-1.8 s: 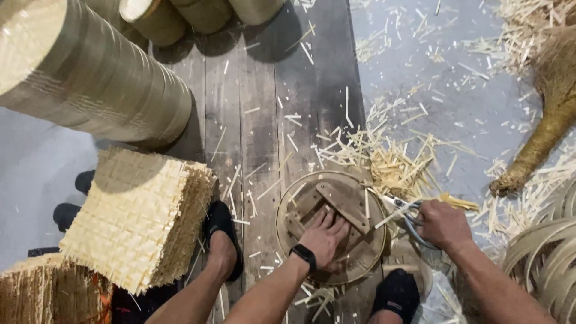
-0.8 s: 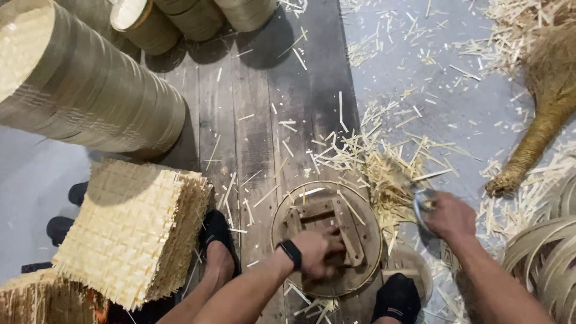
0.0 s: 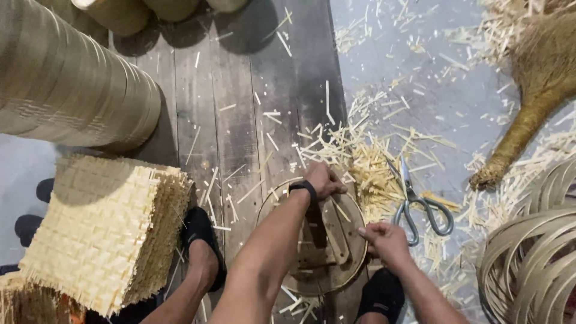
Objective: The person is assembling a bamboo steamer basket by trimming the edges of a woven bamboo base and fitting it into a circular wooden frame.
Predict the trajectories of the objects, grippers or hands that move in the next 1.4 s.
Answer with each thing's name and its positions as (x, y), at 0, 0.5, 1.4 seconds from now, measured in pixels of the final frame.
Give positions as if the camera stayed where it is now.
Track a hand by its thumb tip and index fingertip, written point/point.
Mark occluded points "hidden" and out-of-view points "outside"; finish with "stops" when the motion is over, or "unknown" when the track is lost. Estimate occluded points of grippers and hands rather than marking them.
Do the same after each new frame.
round woven bamboo base with rim: (311, 237) (313, 238) (314, 222)
left hand: (343, 186)/(337, 184) (277, 202)/(271, 200) (279, 257)/(276, 253)
right hand: (362, 230)/(365, 233) (366, 252)/(368, 250) (365, 235)/(371, 230)

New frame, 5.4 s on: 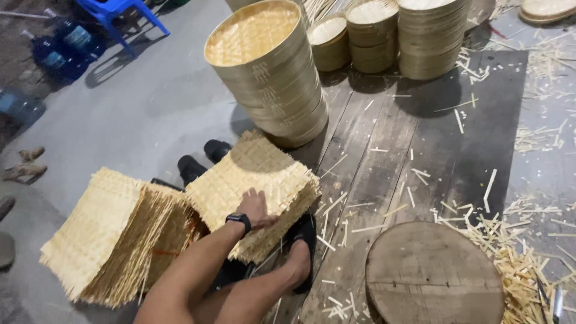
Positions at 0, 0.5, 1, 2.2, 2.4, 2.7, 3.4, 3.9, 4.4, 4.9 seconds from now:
woven bamboo mat: (250, 187) (268, 197) (323, 190) (472, 296) (436, 275) (423, 272) (401, 261) (415, 274) (430, 282) (430, 282)
thin bamboo hoop: hidden hidden hidden hidden hidden hidden hidden hidden (517, 275) (463, 289)
left hand: (278, 218)/(259, 196) (258, 188)/(259, 187) (340, 238)/(343, 236) outside (377, 265)/(370, 262) (358, 255)/(345, 249) (363, 243)/(336, 217) (400, 251)/(373, 218) (382, 224)/(399, 234) (368, 225)/(369, 242)

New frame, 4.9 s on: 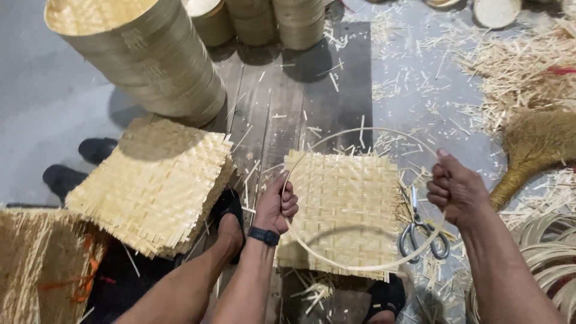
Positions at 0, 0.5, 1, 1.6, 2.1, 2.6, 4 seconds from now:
thin bamboo hoop: (362, 198) (357, 183) (335, 199) (333, 207) (335, 208) (333, 205) (339, 214)
left hand: (284, 172)/(288, 186) (282, 177)/(288, 192) (279, 193)/(276, 188) (282, 203)/(278, 196) (281, 206)/(280, 200) (282, 202)/(279, 198) (333, 160)/(324, 167)
right hand: (441, 149)/(440, 170) (435, 172)/(423, 183) (386, 202)/(390, 198) (382, 208)/(388, 203) (382, 209)/(388, 207) (384, 206)/(387, 206) (370, 170)/(370, 175)

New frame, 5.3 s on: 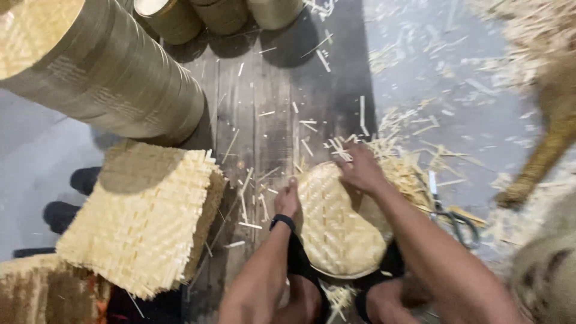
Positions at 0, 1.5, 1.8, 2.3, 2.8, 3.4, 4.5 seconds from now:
large metal scissors: (441, 212) (441, 212) (439, 217) (421, 224) (407, 199) (435, 226) (434, 208)
round wooden mold with handle frame: hidden (353, 233) (353, 227) (347, 218) (348, 224) (350, 230) (350, 230)
woven bamboo mat: (340, 221) (356, 237) (358, 228) (351, 223) (351, 226) stops
thin bamboo hoop: (342, 221) (353, 233) (353, 227) (347, 218) (348, 224) (350, 230) (350, 230)
left hand: (292, 178)/(293, 192) (306, 200)/(291, 194) (372, 202)/(335, 190) (379, 226)/(363, 196) (377, 235)/(365, 199) (364, 257)/(380, 222) (374, 260)/(359, 217)
right hand: (336, 160)/(352, 148) (426, 227)/(433, 226) (442, 244)/(458, 231) (415, 236)/(431, 225) (411, 210)/(425, 201) (426, 224)/(432, 211) (418, 215)/(428, 203)

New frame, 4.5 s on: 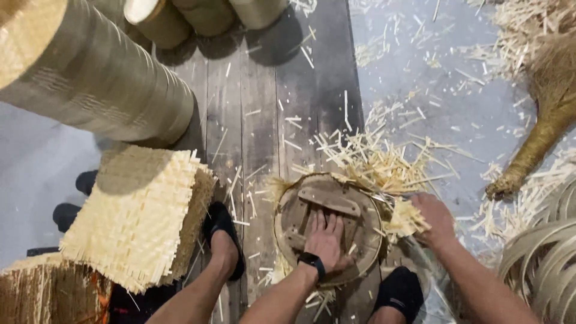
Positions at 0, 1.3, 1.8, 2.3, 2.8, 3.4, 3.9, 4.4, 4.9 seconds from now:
large metal scissors: (403, 205) (395, 207) (393, 205) (383, 196) (384, 192) (382, 194) (381, 194) (378, 189) (385, 193)
round wooden mold with handle frame: (328, 229) (323, 217) (324, 222) (326, 220) (319, 205) (325, 213) (328, 218) (330, 221) (330, 225)
woven bamboo mat: (329, 229) (323, 217) (324, 222) (326, 220) (319, 205) (325, 213) (328, 218) (330, 221) (330, 225)
thin bamboo hoop: (328, 229) (323, 217) (324, 222) (326, 220) (319, 205) (325, 213) (328, 218) (330, 221) (330, 225)
left hand: (350, 257)/(336, 215) (355, 245)/(332, 194) (341, 259)/(344, 207) (323, 257)/(349, 216) (304, 238)/(331, 218) (358, 240)/(337, 205) (342, 249)/(343, 215) (332, 259)/(344, 229) (321, 259)/(341, 239)
right hand: (395, 212)/(406, 200) (392, 214)/(407, 203) (393, 211)/(405, 199) (387, 206)/(400, 193) (386, 205)/(401, 192) (389, 209)/(404, 199) (390, 206)/(404, 195) (390, 205)/(408, 200) (401, 204)/(402, 195)

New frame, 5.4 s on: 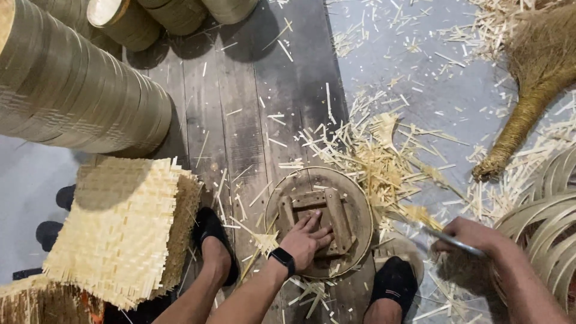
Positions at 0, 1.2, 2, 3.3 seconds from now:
large metal scissors: (432, 231) (415, 188) stops
round wooden mold with handle frame: (319, 222) (322, 223) (322, 223) (304, 193)
left hand: (312, 254)/(329, 236) (342, 171)/(338, 169) (278, 207)/(275, 208) (282, 229)/(270, 227)
right hand: (430, 237)/(437, 242) (366, 212)/(368, 218) (369, 243)/(373, 238) (334, 195)/(328, 191)

